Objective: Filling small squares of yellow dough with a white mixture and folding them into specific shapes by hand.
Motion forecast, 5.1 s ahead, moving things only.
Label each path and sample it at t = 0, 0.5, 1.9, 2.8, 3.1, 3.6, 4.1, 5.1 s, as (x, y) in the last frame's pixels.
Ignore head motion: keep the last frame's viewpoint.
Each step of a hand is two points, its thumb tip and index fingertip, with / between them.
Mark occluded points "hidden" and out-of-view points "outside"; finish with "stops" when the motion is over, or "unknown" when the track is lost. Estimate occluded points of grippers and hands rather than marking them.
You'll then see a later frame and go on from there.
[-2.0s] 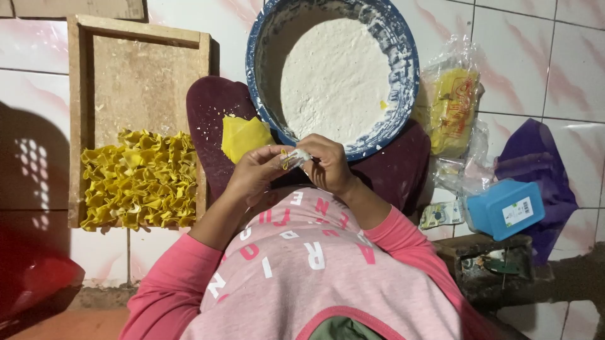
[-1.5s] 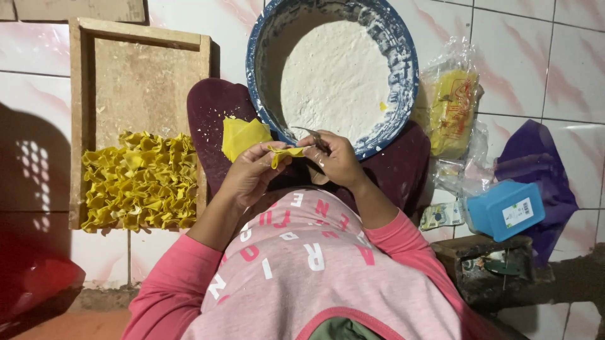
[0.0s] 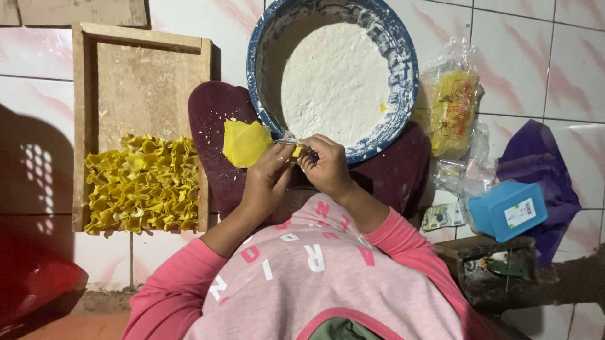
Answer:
metal fork: (301, 146) (310, 129) (318, 125) (320, 135) (327, 142) (319, 140) (316, 142) (320, 139)
yellow dough wrapper: (298, 151) (261, 149) (142, 134) hidden hidden hidden hidden hidden
yellow dough wrapper: (247, 142) (247, 142) (247, 142) (251, 140) (247, 136) (255, 130) (259, 132) (257, 134)
left hand: (293, 164)/(297, 142) (261, 158)/(254, 145) (149, 127)/(142, 117) (257, 160)/(254, 162) (228, 131)/(234, 138) (246, 126)/(249, 120) (249, 128)/(251, 130) (248, 130)/(254, 126)
right hand: (304, 152)/(298, 148) (304, 141)/(301, 141) (310, 131)/(305, 129) (328, 137)/(323, 137) (336, 140)/(338, 145) (323, 138)/(329, 142) (318, 140)/(320, 142) (325, 141)/(326, 141)

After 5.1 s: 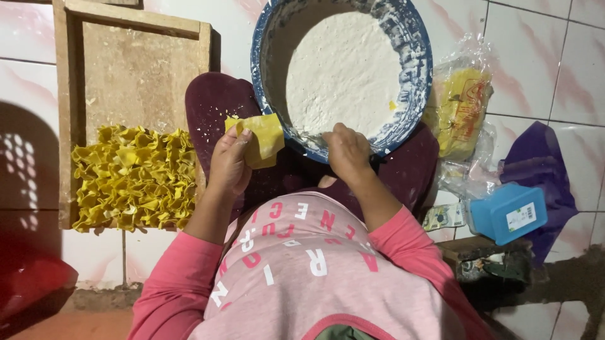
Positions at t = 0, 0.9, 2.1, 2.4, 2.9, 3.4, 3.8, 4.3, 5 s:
metal fork: (323, 139) (335, 138) (326, 141) (326, 141) (326, 144) (332, 123) (333, 124) (330, 119) (351, 98)
yellow dough wrapper: (260, 136) (261, 136) (260, 137) (260, 136) (259, 135) (269, 117) (302, 119) (302, 110) (294, 71)
left hand: (250, 131)/(256, 127) (250, 131)/(256, 126) (248, 129)/(256, 125) (248, 129)/(255, 130) (246, 127)/(253, 128) (249, 111)/(259, 122) (288, 94)/(307, 96) (288, 87)/(307, 90) (274, 46)/(297, 38)
right hand: (329, 141)/(329, 142) (348, 143)/(341, 146) (336, 143)/(330, 144) (334, 143)/(330, 142) (332, 146)/(328, 144) (339, 133)/(336, 125) (344, 130)/(340, 124) (338, 130)/(337, 121) (359, 109)/(356, 103)

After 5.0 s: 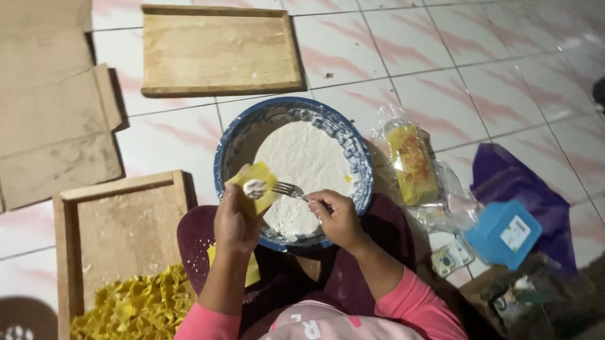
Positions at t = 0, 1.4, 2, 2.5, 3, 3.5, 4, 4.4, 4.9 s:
metal fork: (302, 195) (298, 186) (293, 189) (295, 214) (305, 214) (315, 206) (310, 218) (311, 221) (317, 193)
yellow dough wrapper: (254, 187) (246, 197) (246, 195) (284, 205) (281, 218) (290, 208) (291, 215) (293, 217) (288, 208)
left hand: (226, 182)/(244, 169) (218, 198)/(231, 183) (218, 202)/(231, 190) (268, 197)/(292, 197) (271, 199)/(288, 196) (285, 205)/(291, 196) (292, 212)/(291, 206) (294, 214)/(293, 206) (284, 208)/(285, 199)
right hand: (310, 202)/(307, 197) (307, 192)/(304, 188) (306, 196)/(299, 192) (294, 209)/(294, 208) (297, 211)/(288, 208) (298, 205)/(297, 203) (293, 216)/(291, 208) (296, 214)/(295, 212) (305, 201)/(299, 198)

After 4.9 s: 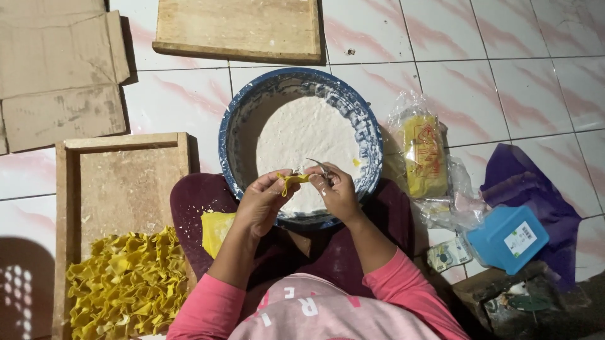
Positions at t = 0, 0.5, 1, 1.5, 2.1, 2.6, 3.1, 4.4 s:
metal fork: (323, 169) (320, 172) (318, 171) (305, 180) (307, 177) (298, 175) (295, 175) (303, 193)
yellow dough wrapper: (291, 180) (295, 181) (304, 180) (284, 190) (120, 226) (87, 245) (91, 244) hidden
left hand: (287, 180)/(289, 172) (293, 182)/(290, 173) (299, 188)/(299, 169) (281, 195)/(282, 178) (124, 230)/(116, 227) (92, 245)/(88, 248) (96, 244)/(85, 244) (248, 243)/(249, 240)
right hand: (310, 175)/(304, 172) (302, 183)/(303, 178) (305, 185)/(303, 177) (296, 188)/(293, 181) (299, 188)/(297, 183) (289, 191)/(290, 187) (294, 187)/(294, 181) (312, 194)/(307, 193)

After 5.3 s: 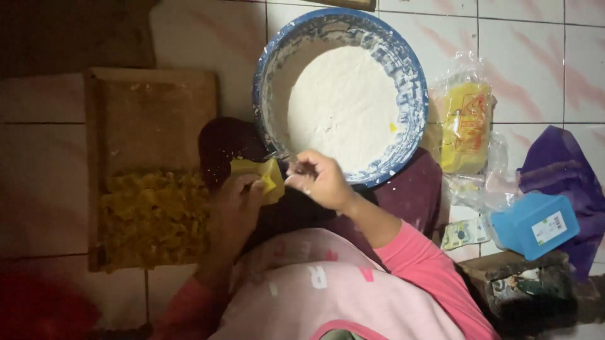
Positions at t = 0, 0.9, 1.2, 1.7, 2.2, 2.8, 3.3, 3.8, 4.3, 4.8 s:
metal fork: (288, 160) (280, 168) (275, 171) (307, 147) (323, 154) (328, 150) (331, 141) (328, 151) (338, 146) (332, 150)
yellow dough wrapper: (259, 178) (248, 175) (204, 166) (239, 173) (257, 181) (259, 176) (259, 174) (261, 175) (269, 163) (273, 156)
left hand: (262, 180)/(257, 179) (236, 177)/(241, 178) (180, 172)/(186, 167) (211, 171)/(223, 173) (241, 170)/(249, 167) (243, 162)/(255, 160) (242, 160)/(256, 159) (245, 161)/(255, 160) (248, 152)/(259, 152) (255, 140)/(268, 144)
right hand: (285, 179)/(292, 164) (271, 185)/(276, 172) (273, 189)/(275, 175) (312, 157)/(306, 149) (332, 159)/(323, 154) (339, 156)/(332, 153) (336, 154)/(329, 146) (323, 161)/(320, 144) (330, 143)/(324, 142) (325, 147)/(320, 148)

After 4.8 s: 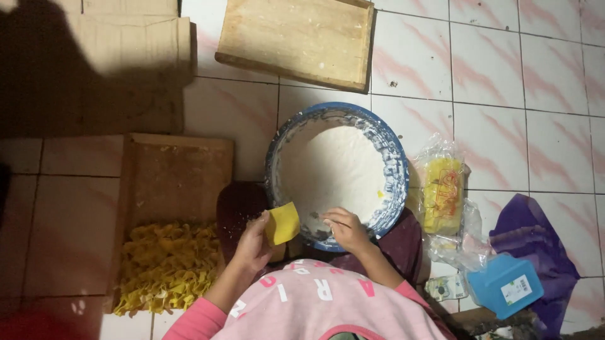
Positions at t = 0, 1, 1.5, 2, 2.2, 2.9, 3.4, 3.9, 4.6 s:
metal fork: (331, 221) (332, 223) (336, 223) (333, 225) (340, 220) (341, 218) (339, 218) (340, 215) (343, 213)
yellow dough wrapper: (282, 223) (276, 217) (271, 215) (272, 215) (271, 215) (276, 212) stops
left hand: (269, 211)/(279, 214) (260, 207)/(271, 208) (255, 207)/(263, 207) (254, 207)/(262, 207) (253, 207)/(262, 205) (261, 207)/(264, 214) stops
right hand: (325, 218)/(321, 218) (327, 221)/(322, 222) (333, 221)/(329, 220) (332, 224)/(327, 224) (340, 219)/(336, 216) (342, 216)/(339, 215) (341, 216)/(337, 215) (336, 215)/(334, 212) (341, 212)/(338, 210)

